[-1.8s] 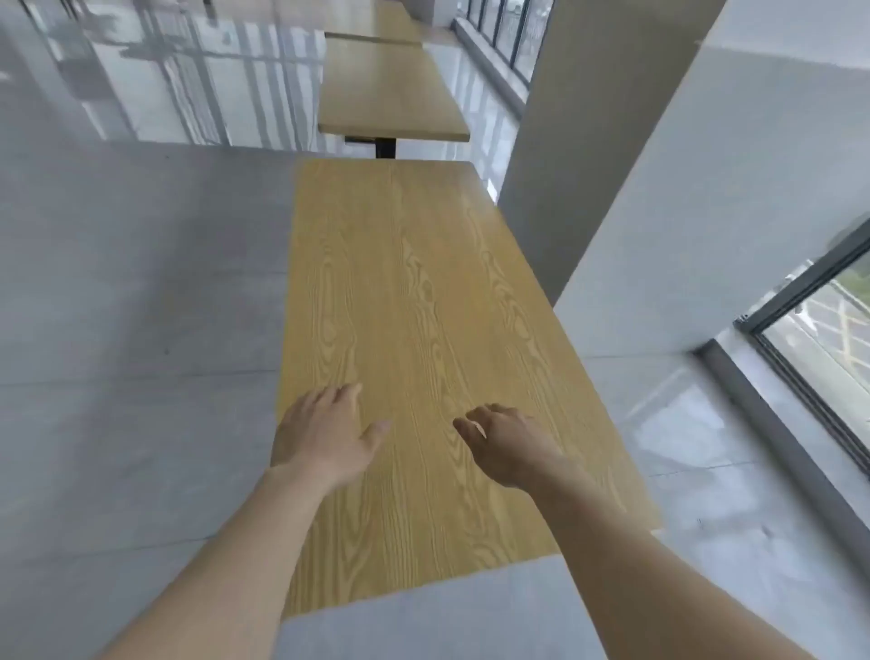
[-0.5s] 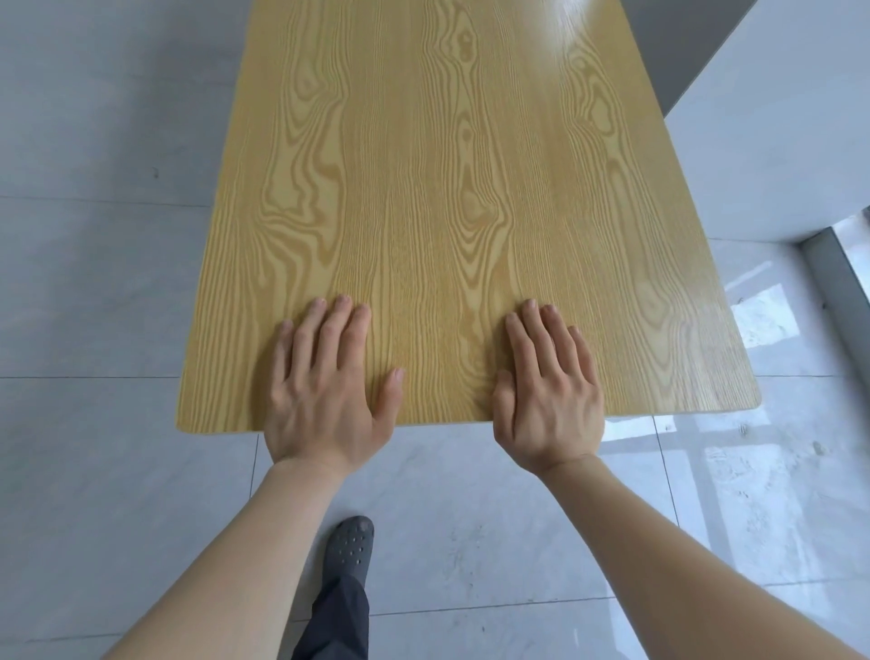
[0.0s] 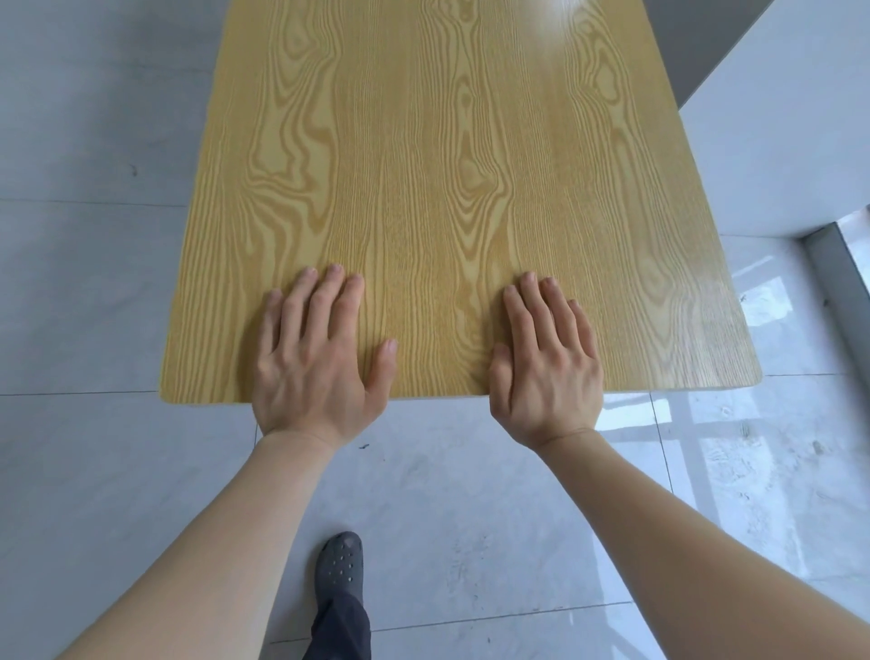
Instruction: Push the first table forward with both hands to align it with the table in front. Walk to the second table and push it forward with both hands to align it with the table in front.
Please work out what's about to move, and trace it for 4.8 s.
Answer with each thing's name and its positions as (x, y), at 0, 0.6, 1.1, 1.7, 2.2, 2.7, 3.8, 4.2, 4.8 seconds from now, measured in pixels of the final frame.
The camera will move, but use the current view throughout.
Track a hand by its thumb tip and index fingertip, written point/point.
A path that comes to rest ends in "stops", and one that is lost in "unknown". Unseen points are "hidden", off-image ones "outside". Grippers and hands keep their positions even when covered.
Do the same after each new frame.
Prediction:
light wood-grain table: (442, 136) (440, 85) (443, 83) outside stops
left hand: (382, 336)/(344, 277) (383, 229)/(349, 180) (381, 218)/(351, 170) (385, 210)/(355, 165) (274, 55)/(240, 39) outside outside outside outside
right hand: (507, 344)/(521, 289) (495, 241)/(508, 195) (494, 228)/(507, 184) (485, 222)/(502, 192) (468, 84)/(501, 99) outside outside outside outside

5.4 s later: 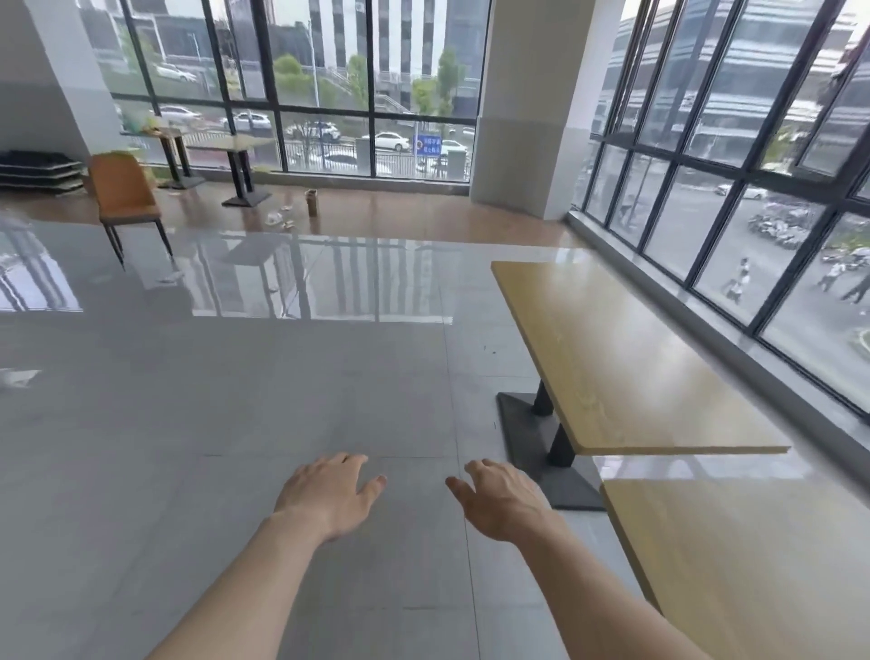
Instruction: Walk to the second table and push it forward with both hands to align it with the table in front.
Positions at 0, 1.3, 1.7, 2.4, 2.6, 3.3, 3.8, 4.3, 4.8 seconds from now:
light wood-grain table: (612, 340) (612, 340) (612, 340) (612, 340) (612, 340) (612, 340) (612, 340) (588, 365) (595, 371)
left hand: (383, 471)/(366, 449) (430, 213)/(423, 216) (438, 188)/(433, 191) (535, 179)/(536, 181) (573, 190)/(578, 193) (570, 233)/(578, 241) (550, 264)/(560, 272) (549, 269)/(558, 275) (552, 273)/(561, 279)
right hand: (450, 474)/(470, 471) (452, 216)/(458, 223) (458, 193)/(464, 199) (548, 190)/(554, 198) (581, 203)/(587, 213) (544, 235)/(538, 245) (532, 265)/(526, 273) (530, 271)/(525, 275) (532, 274)/(527, 279)

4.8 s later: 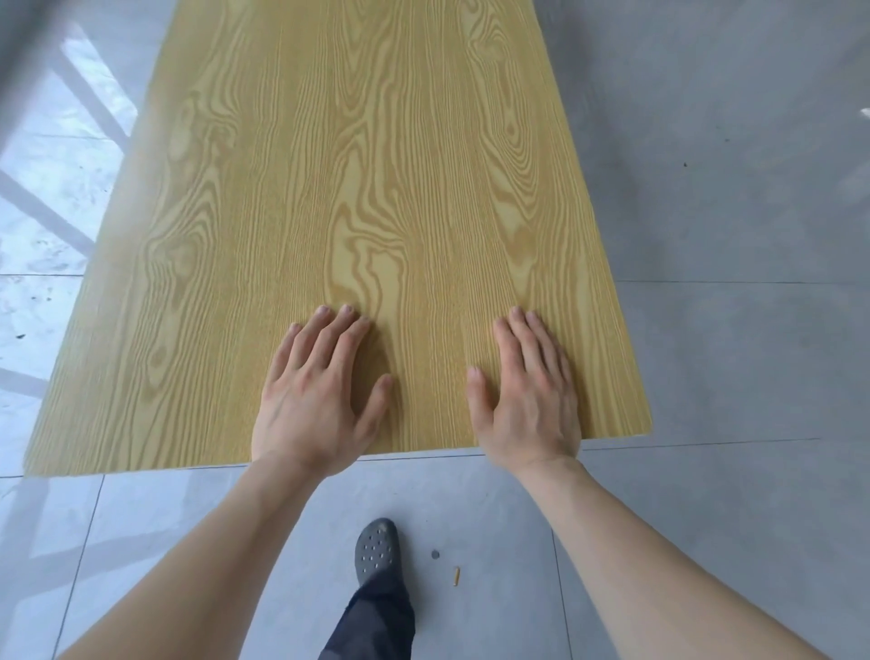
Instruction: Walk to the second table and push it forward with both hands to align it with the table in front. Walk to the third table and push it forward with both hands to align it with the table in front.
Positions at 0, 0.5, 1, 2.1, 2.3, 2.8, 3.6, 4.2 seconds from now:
light wood-grain table: (347, 177) (347, 157) (344, 165) (303, 137) stops
left hand: (384, 376)/(358, 323) (380, 335)/(356, 288) (372, 332)/(350, 284) (494, 229)/(458, 198) (648, 122)/(589, 102) outside outside outside
right hand: (479, 364)/(508, 322) (471, 330)/(498, 291) (462, 327)/(492, 289) (590, 266)/(600, 259) (759, 167)/(747, 175) outside outside outside

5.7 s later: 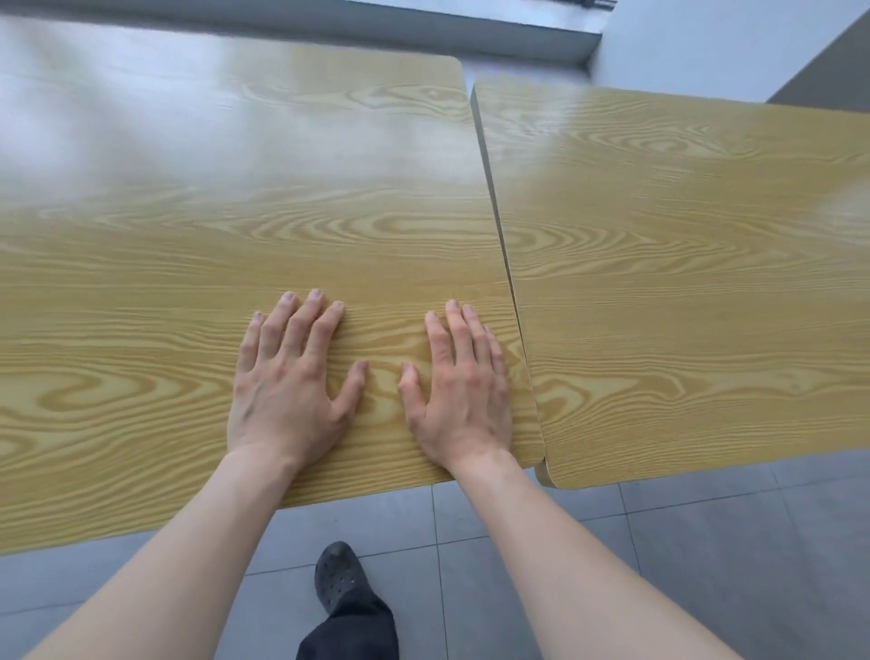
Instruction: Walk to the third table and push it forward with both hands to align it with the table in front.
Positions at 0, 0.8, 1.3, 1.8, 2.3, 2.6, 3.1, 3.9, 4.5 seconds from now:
light wood-grain table: (177, 272) (127, 293) (127, 293) (221, 120) (224, 116) (221, 111) (219, 115) (190, 245) (215, 277)
left hand: (361, 364)/(334, 309) (352, 95)/(325, 57) (358, 42)/(335, 28) (368, 63)/(343, 88) (373, 73)/(348, 97) (374, 75)/(350, 99) (373, 80)/(350, 103) (404, 307)/(381, 266) (401, 431)/(383, 369)
right hand: (409, 365)/(438, 319) (419, 118)/(431, 92) (380, 62)/(395, 55) (392, 69)/(408, 85) (397, 77)/(415, 92) (398, 81)/(416, 97) (397, 86)/(415, 99) (447, 335)/(463, 298) (432, 429)/(447, 375)

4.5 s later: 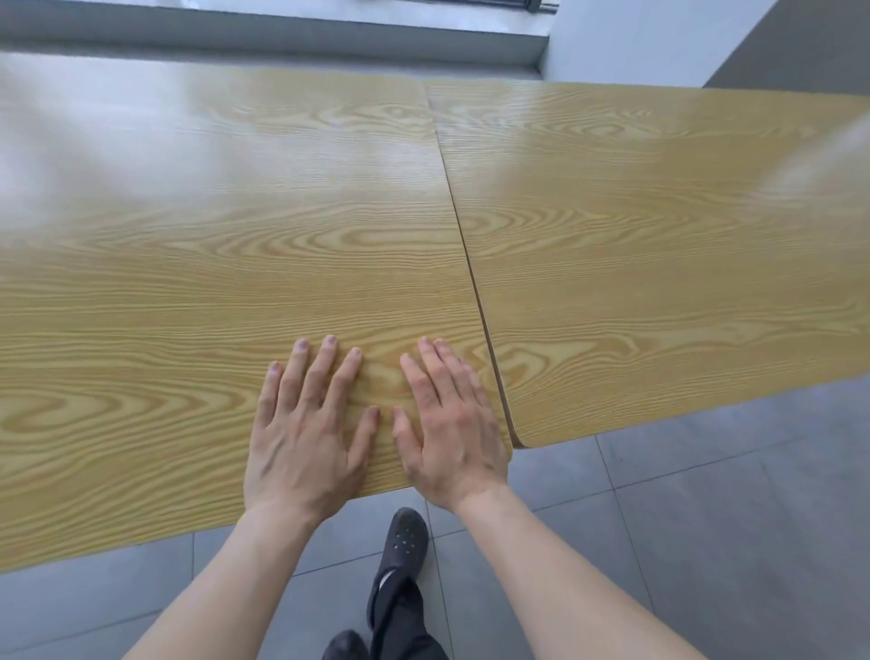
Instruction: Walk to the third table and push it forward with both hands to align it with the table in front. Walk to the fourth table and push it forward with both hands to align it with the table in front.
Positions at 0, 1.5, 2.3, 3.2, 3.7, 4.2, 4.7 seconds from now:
light wood-grain table: (177, 279) (159, 279) (69, 290) (69, 290) (69, 290) hidden hidden
left hand: (371, 411)/(350, 355) (380, 402)/(355, 349) (379, 402)/(356, 352) (343, 456)/(290, 364) outside outside outside
right hand: (401, 407)/(412, 356) (404, 403)/(417, 350) (405, 402)/(415, 350) (569, 441)/(560, 395) outside outside outside

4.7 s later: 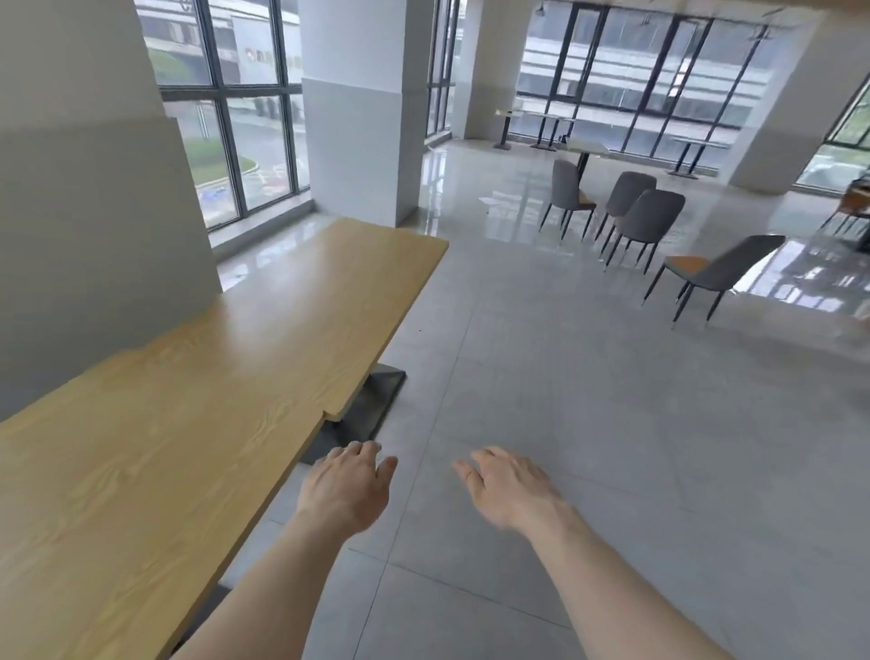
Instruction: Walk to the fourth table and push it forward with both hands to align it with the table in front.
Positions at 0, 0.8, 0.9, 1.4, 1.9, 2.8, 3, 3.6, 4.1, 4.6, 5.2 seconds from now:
light wood-grain table: (333, 299) (333, 299) (333, 299) (333, 299) (326, 310) (294, 339) (294, 340) (327, 327) (327, 327) (327, 327) (334, 367)
left hand: (394, 452)/(381, 438) (442, 292)/(431, 298) (427, 289)/(416, 296) (343, 318)/(326, 325) (346, 350)/(325, 350) (334, 345)/(312, 344) (334, 345)/(311, 345) (289, 312)/(265, 310) (230, 285)/(206, 284) (187, 305)/(164, 306) (179, 315)/(167, 331)
right hand: (461, 460)/(479, 465) (475, 292)/(484, 304) (459, 285)/(467, 297) (355, 308)/(353, 311) (356, 337)/(343, 328) (344, 333)/(333, 324) (345, 333)/(333, 324) (321, 301)/(316, 302) (266, 279)/(262, 280) (208, 291)/(208, 291) (186, 311)/(204, 311)

